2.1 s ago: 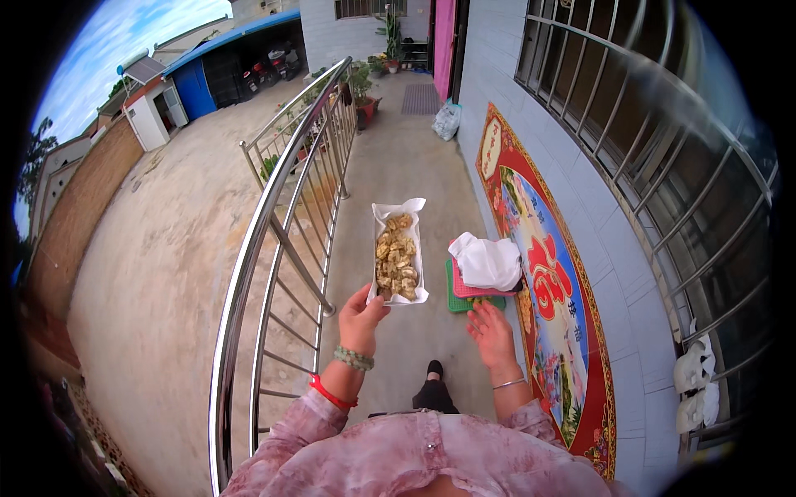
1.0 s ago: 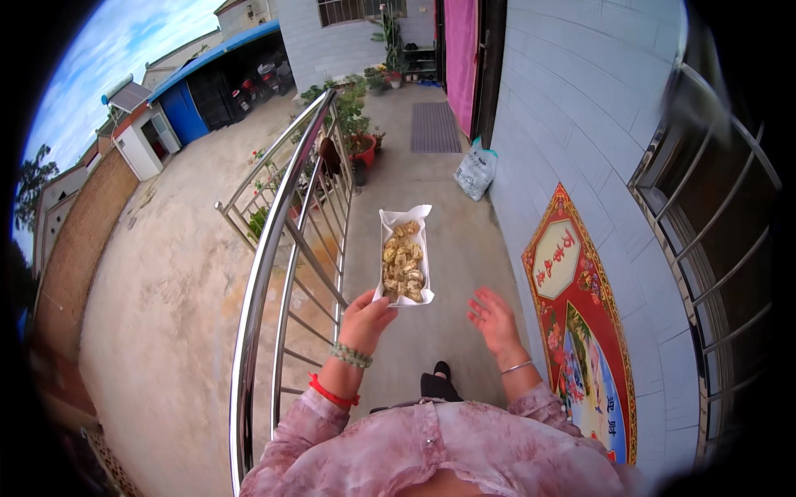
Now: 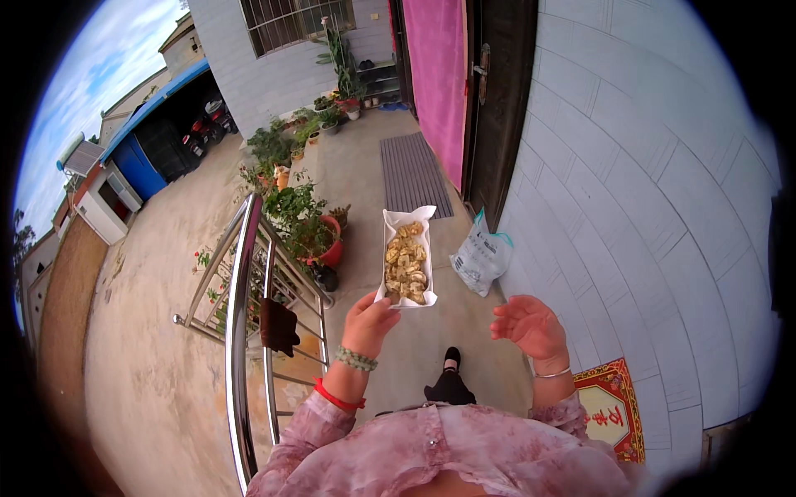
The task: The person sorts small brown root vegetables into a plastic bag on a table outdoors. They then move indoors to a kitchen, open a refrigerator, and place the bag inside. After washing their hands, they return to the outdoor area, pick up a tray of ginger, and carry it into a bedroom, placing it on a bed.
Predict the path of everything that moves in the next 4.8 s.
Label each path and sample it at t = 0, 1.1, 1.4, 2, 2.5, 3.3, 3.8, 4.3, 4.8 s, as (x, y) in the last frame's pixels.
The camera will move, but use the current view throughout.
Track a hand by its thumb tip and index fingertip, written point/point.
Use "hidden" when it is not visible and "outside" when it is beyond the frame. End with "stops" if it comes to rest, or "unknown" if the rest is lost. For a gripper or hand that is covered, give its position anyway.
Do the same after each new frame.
paper-lined tray of ginger: (407, 260) (408, 100) (421, 89) (433, 82) (445, 80) (451, 78) (479, 80) (486, 72) (501, 61)
pink mesh door curtain: (438, 81) (438, 81) (453, 65) (406, 46) (363, 51) hidden hidden hidden hidden
left hand: (385, 299)/(386, 291) (392, 111)/(396, 111) (407, 95)/(410, 97) (427, 81)/(429, 83) (431, 84)/(434, 86) (440, 84)/(441, 86) (471, 84)/(472, 85) (481, 75)/(481, 75) (495, 64)/(496, 64)
right hand: (524, 310)/(497, 296) (447, 105)/(453, 103) (460, 77)/(476, 71) (399, 47)/(398, 39) (373, 60)/(362, 53) (466, 81)/(468, 81) (488, 93)/(490, 95) (493, 78)/(491, 80) (505, 66)/(503, 68)

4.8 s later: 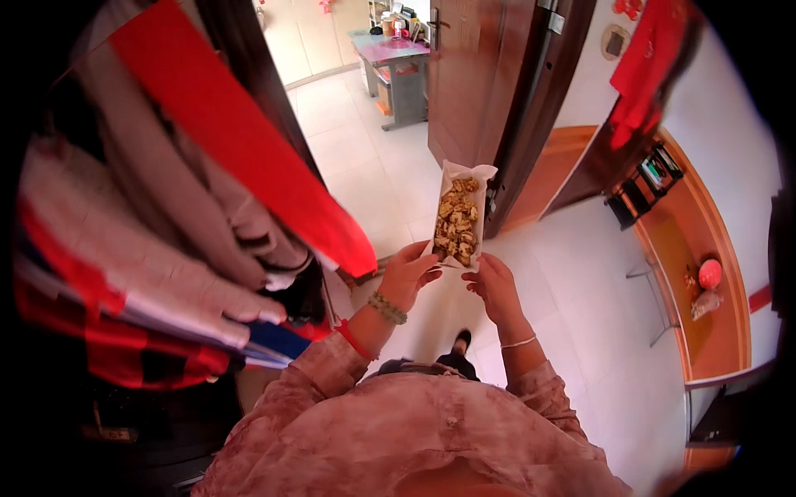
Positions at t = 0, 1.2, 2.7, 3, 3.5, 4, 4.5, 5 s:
paper-lined tray of ginger: (459, 217) (368, 59) (261, 54) (245, 59) (239, 56) (222, 64) (217, 75) (214, 83)
left hand: (430, 255)/(435, 243) (357, 87)/(361, 91) (260, 74)/(262, 74) (246, 79)/(247, 79) (234, 70)/(235, 70) (219, 76)/(220, 76) (206, 79)/(207, 79) (200, 84)/(201, 85)
right hand: (480, 258)/(470, 254) (391, 83)/(387, 84) (275, 64)/(273, 66) (259, 67)/(258, 70) (251, 63)/(250, 65) (232, 70)/(231, 72) (227, 80)/(226, 82) (221, 85)/(221, 86)

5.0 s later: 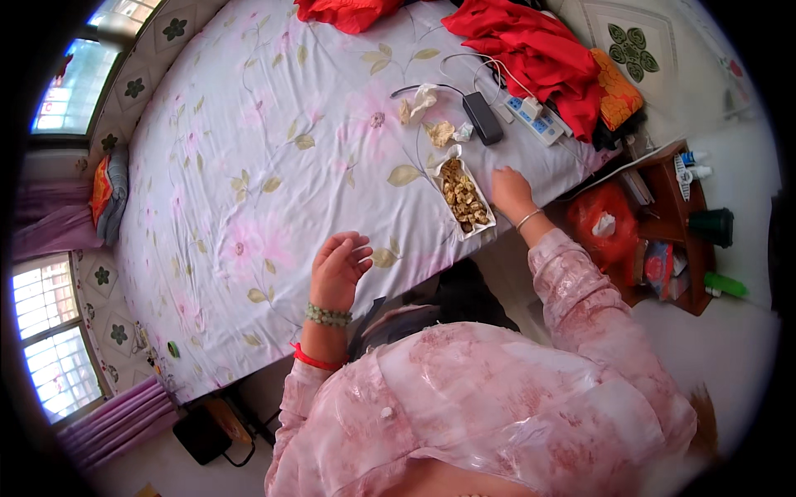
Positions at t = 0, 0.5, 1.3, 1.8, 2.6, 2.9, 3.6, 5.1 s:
crumpled white tissue: (423, 98) (430, 91) (361, 174) (259, 277) (259, 299) (256, 282) (291, 358) (344, 418)
left hand: (347, 240)/(355, 234) (338, 227)/(343, 222) (347, 172)/(359, 160) (258, 247)/(290, 231) (343, 351)/(357, 309) (235, 294)/(247, 268) (282, 281)/(307, 263) (332, 496)/(328, 490)
right hand: (493, 182)/(492, 177) (436, 113)/(433, 108) (366, 168)/(363, 175) (278, 300)/(274, 272) (278, 257)/(276, 274) (284, 248)/(265, 241) (215, 313)/(191, 321) (285, 460)/(289, 457)

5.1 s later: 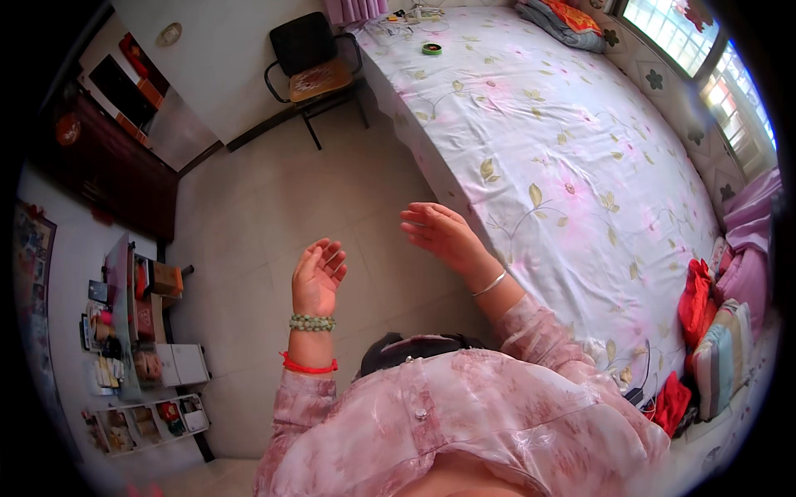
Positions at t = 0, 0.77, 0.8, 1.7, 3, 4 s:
left hand: (317, 248)/(326, 241) (190, 186)/(200, 178) (187, 185)/(197, 178) (145, 178)/(149, 174) (117, 186)/(120, 184) (135, 206)/(139, 206)
right hand: (431, 208)/(415, 208) (244, 130)/(232, 138) (239, 128)/(228, 137) (163, 143)/(157, 151) (132, 152)/(130, 159) (120, 174)/(119, 180)

